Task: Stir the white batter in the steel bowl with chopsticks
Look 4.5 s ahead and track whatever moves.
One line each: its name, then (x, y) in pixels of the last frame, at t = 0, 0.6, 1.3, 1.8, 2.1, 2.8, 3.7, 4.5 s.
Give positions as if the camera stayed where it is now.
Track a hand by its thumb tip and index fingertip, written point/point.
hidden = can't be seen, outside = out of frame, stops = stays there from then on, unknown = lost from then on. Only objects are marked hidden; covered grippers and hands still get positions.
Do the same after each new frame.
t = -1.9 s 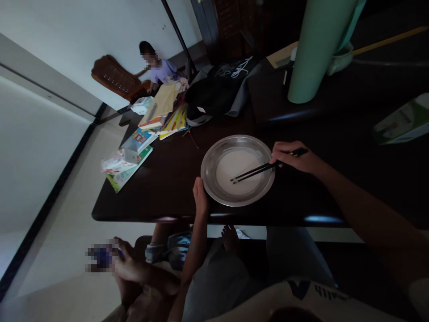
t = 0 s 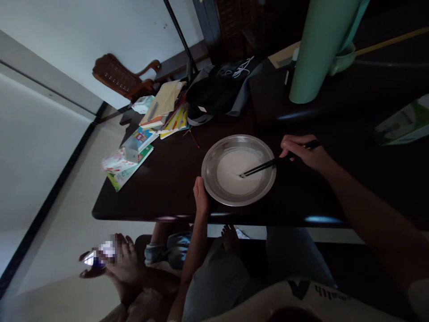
pair of black chopsticks: (280, 159) (271, 160) (270, 163) (276, 156) (269, 163) (280, 159) (272, 162) (275, 163)
right hand: (278, 145)/(277, 158) (275, 151)/(274, 160) (272, 155)/(271, 162) (277, 147)/(275, 157) (272, 155)/(272, 162) (280, 143)/(278, 157) (274, 151)/(273, 161) (276, 149)/(275, 161)

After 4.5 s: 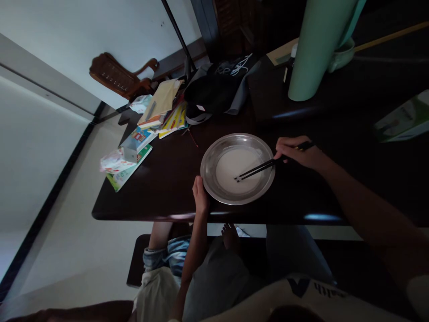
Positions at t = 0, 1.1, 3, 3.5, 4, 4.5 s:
pair of black chopsticks: (274, 161) (279, 156) (264, 162) (264, 166) (264, 161) (271, 158)
right hand: (275, 148)/(274, 159) (278, 142)/(277, 155) (268, 155)/(269, 161) (267, 156)/(269, 164) (268, 153)/(268, 160) (275, 145)/(274, 157)

